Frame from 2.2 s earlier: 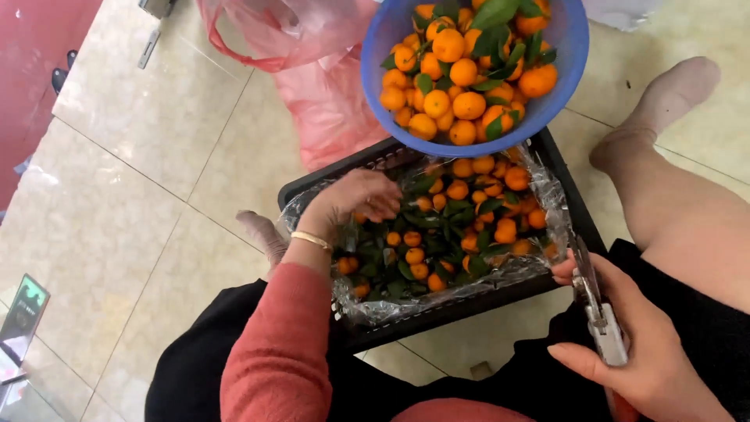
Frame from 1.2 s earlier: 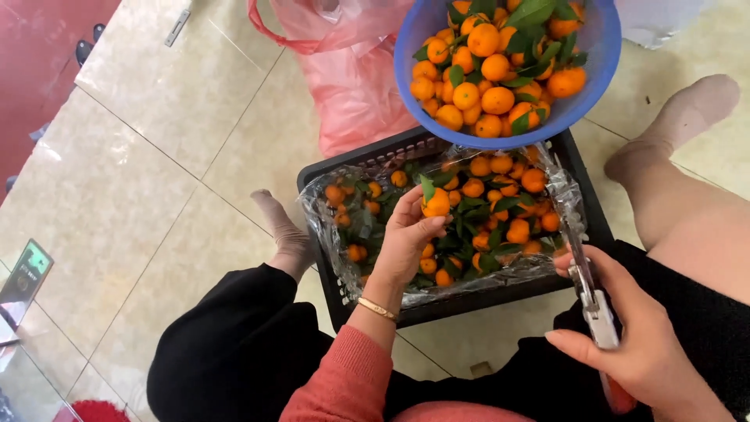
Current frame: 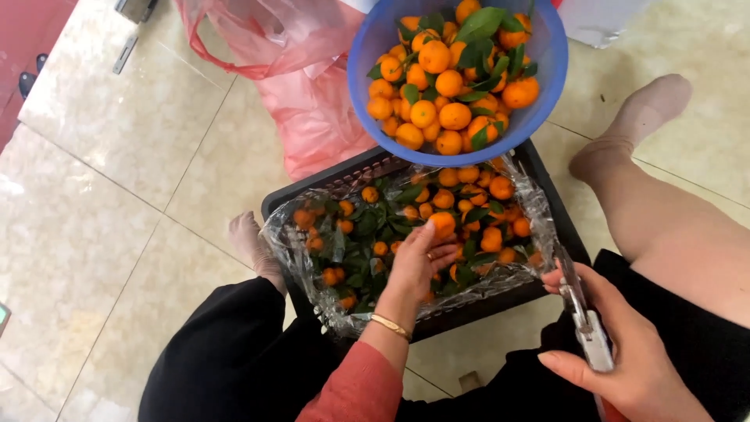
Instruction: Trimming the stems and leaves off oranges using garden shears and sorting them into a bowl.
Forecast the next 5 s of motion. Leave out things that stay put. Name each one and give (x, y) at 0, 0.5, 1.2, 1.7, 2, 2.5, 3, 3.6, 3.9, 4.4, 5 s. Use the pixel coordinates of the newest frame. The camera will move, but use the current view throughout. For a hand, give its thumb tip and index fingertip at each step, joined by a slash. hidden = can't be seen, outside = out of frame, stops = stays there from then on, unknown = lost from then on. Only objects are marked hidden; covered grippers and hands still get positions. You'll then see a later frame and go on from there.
red-handled garden shears: (588, 332) (596, 337) (581, 328) (570, 329) (568, 335) (565, 339) (564, 344) (559, 346) (558, 354) (565, 343) (581, 353)
orange with two leaves: (346, 207) (352, 200) (392, 205) (388, 257) (393, 278) (387, 244) (389, 247) (387, 242) (390, 244) (396, 172) hidden
left hand: (428, 222)/(440, 224) (369, 211)/(367, 207) (385, 209)/(385, 198) (377, 231)/(408, 217) (388, 248)/(412, 219) (372, 229)/(396, 201) (379, 230)/(389, 209) (371, 220)/(391, 199) (388, 229)/(397, 200) (392, 164)/(406, 139) (388, 173)/(391, 183)
right hand: (549, 364)/(560, 268) (557, 371)/(564, 279) (545, 364)/(555, 269) (535, 370)/(543, 270) (531, 373)/(541, 275) (528, 378)/(541, 280) (530, 380)/(541, 282) (526, 385)/(536, 285) (526, 393)/(530, 293) (535, 379)/(546, 289) (551, 388)/(557, 289)

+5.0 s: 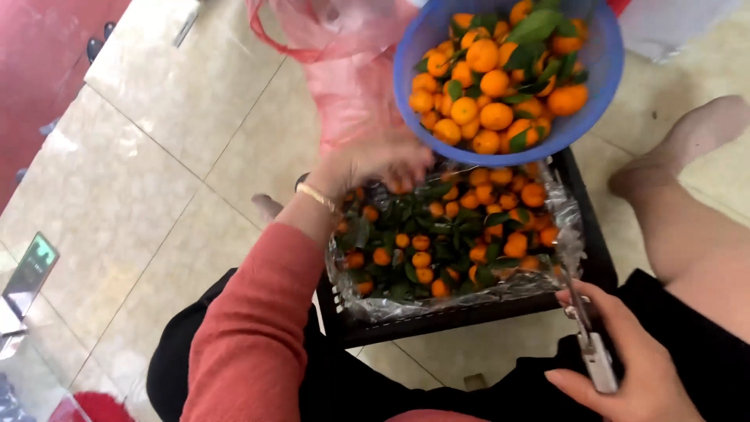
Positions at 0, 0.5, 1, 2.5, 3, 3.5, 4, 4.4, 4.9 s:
red-handled garden shears: (593, 352) (587, 340) (579, 337) (584, 351) (587, 356) (584, 350) (575, 350) (561, 341) (532, 329)
small orange: hidden hidden (424, 184) (456, 248) (518, 272) stops
pair of oranges on a stem: hidden hidden hidden (388, 197) (388, 197) (388, 197) (390, 188) (410, 212) (454, 253)
left hand: (424, 154)/(424, 165) (382, 202)/(379, 202) (419, 198)/(421, 171) (440, 238)/(455, 254) (421, 239)/(420, 237) (373, 208)/(373, 199) (386, 191)/(387, 195) (383, 205)/(418, 199) (429, 247)/(442, 243)
right hand: (557, 382)/(577, 287) (553, 370)/(569, 276) (545, 369)/(561, 277) (548, 386)/(569, 291) (552, 388)/(559, 295) (549, 381)/(565, 286) (541, 381)/(554, 288) (531, 375)/(546, 285) (517, 364)/(534, 288)

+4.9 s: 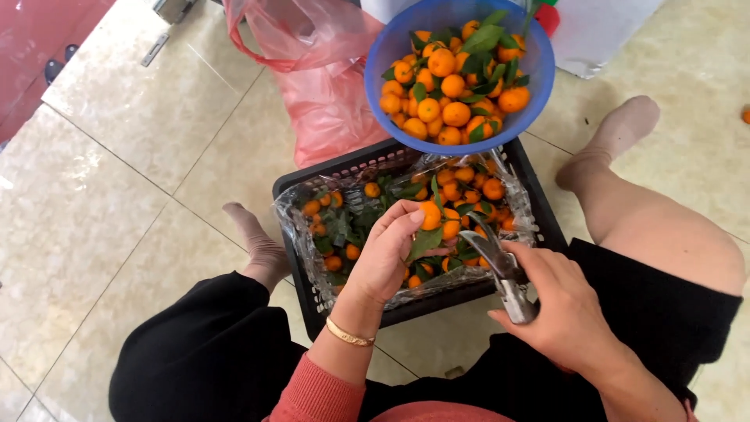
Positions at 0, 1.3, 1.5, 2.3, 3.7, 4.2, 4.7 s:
red-handled garden shears: (509, 285) (500, 274) (507, 268) (505, 273) (538, 294) (533, 299) (524, 300)
pair of oranges on a stem: (437, 219) (405, 219) (411, 222) (409, 223) hidden hidden hidden
small orange: (352, 251) (352, 251) (352, 251) (352, 251) (352, 251) (356, 258) (377, 237)
left hand: (416, 215)/(426, 213) (382, 208)/(408, 210) (386, 208)/(419, 209) (384, 205)/(410, 194) (382, 195)/(396, 191) (346, 257)/(347, 256) (374, 250)/(370, 234)
right hand: (500, 320)/(506, 247) (474, 302)/(491, 247) (480, 300)/(498, 245) (485, 304)/(497, 249) (509, 326)/(517, 255) (504, 330)/(509, 258) (499, 334)/(507, 261)

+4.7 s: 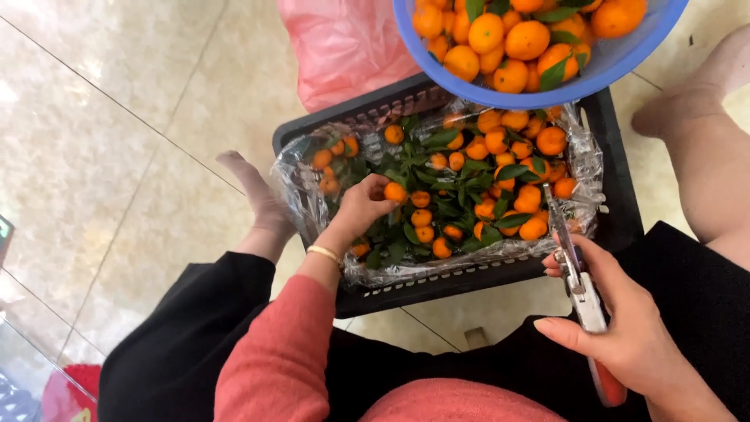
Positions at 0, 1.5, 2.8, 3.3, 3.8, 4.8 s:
red-handled garden shears: (582, 295) (588, 291) (587, 299) (595, 300) (595, 308) (595, 298)
small orange: (395, 192) (460, 221) hidden hidden hidden hidden
small orange: (421, 217) hidden (428, 213) (455, 162) hidden hidden
pair of leafy oranges: hidden (347, 227) (347, 227) (347, 227) (349, 221) (459, 238)
left hand: (391, 206)/(387, 185) (427, 202)/(471, 211) (421, 217)/(421, 207) (430, 208)/(428, 171) (363, 240)/(364, 238) (433, 252)/(451, 208)
right hand: (544, 333)/(564, 241) (553, 332)/(572, 245) (548, 338)/(568, 239) (555, 339)/(575, 244) (556, 344)/(574, 247) (556, 336)/(575, 248)

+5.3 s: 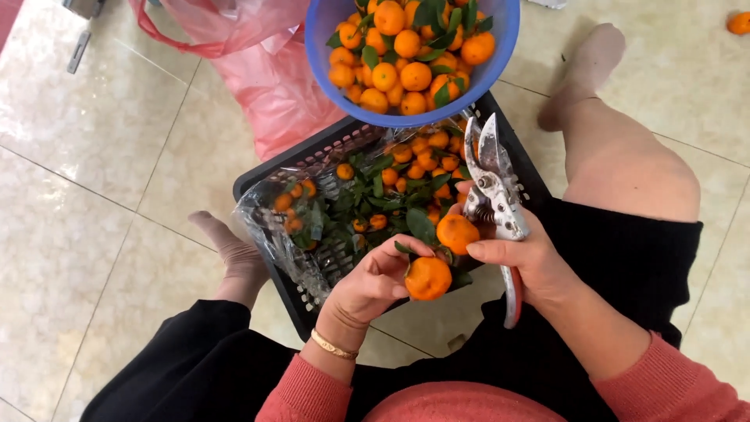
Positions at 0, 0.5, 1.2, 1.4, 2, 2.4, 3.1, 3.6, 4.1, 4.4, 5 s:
red-handled garden shears: (498, 205) (508, 203) (530, 217) (520, 216) (515, 222) (506, 227) (503, 228) (498, 232) (493, 238) stops
pair of leafy oranges: (442, 257) (434, 239) hidden hidden hidden hidden hidden hidden hidden hidden hidden
clear plastic crate liner: (381, 211) (381, 211) (381, 211) (381, 211) (381, 211) (381, 211) (381, 211) (388, 210) (403, 209) (397, 205) (395, 217)
left hand: (404, 296)/(424, 252) (407, 263)/(407, 234) (180, 212)/(253, 195) (180, 204)/(254, 190) (182, 205)/(264, 194) (186, 204)/(279, 194) (194, 206)/(297, 198) (271, 227)/(239, 205) (367, 219)/(363, 211) (299, 208)/(292, 196) (334, 213)/(333, 213)
right hand: (466, 254)/(465, 191) (481, 249)/(480, 181) (511, 263)/(497, 195) (507, 266)/(492, 197) (503, 271)/(486, 206) (494, 273)/(476, 208) (490, 269)/(478, 206) (488, 275)/(473, 213) (483, 275)/(469, 219) stops

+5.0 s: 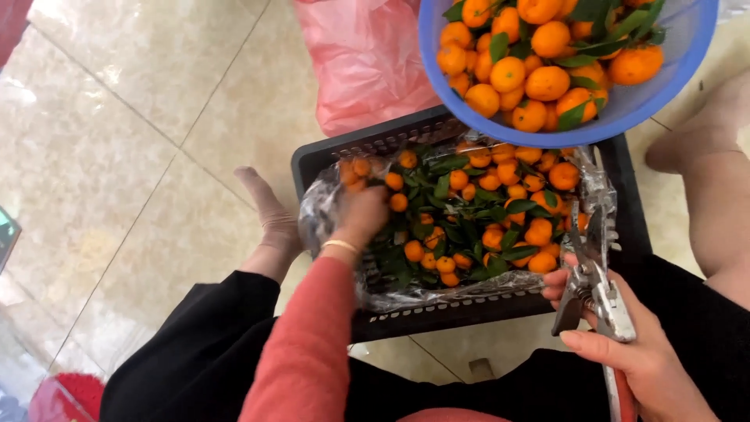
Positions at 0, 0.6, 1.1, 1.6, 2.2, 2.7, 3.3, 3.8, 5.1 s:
red-handled garden shears: (598, 299) (599, 305) (593, 326) (589, 330) (602, 342) (599, 356) (612, 362) (611, 359) (571, 337)
orange with large leaves: (398, 202) (419, 188) (467, 211) (459, 219) (468, 218) (531, 47) (605, 1) stops
orange with narrow leaves: (394, 181) (394, 181) (394, 181) (394, 181) (394, 181) (396, 177) (399, 174) (408, 174) (494, 263)
left hand: (392, 200)/(388, 198) (418, 204)/(418, 179) (459, 237)/(467, 181) (438, 233)/(469, 221) (476, 252)/(465, 205) (534, 108)/(510, 31) (399, 192)/(393, 184) (412, 180)/(387, 165) (496, 296)/(492, 248)
right hand: (572, 342)/(565, 262) (569, 346)/(564, 262) (552, 359)/(574, 273) (548, 362)/(577, 278) (555, 376)/(584, 283) (555, 390)/(592, 301) (563, 389)/(588, 294) (555, 384)/(579, 297) (541, 388)/(539, 303)

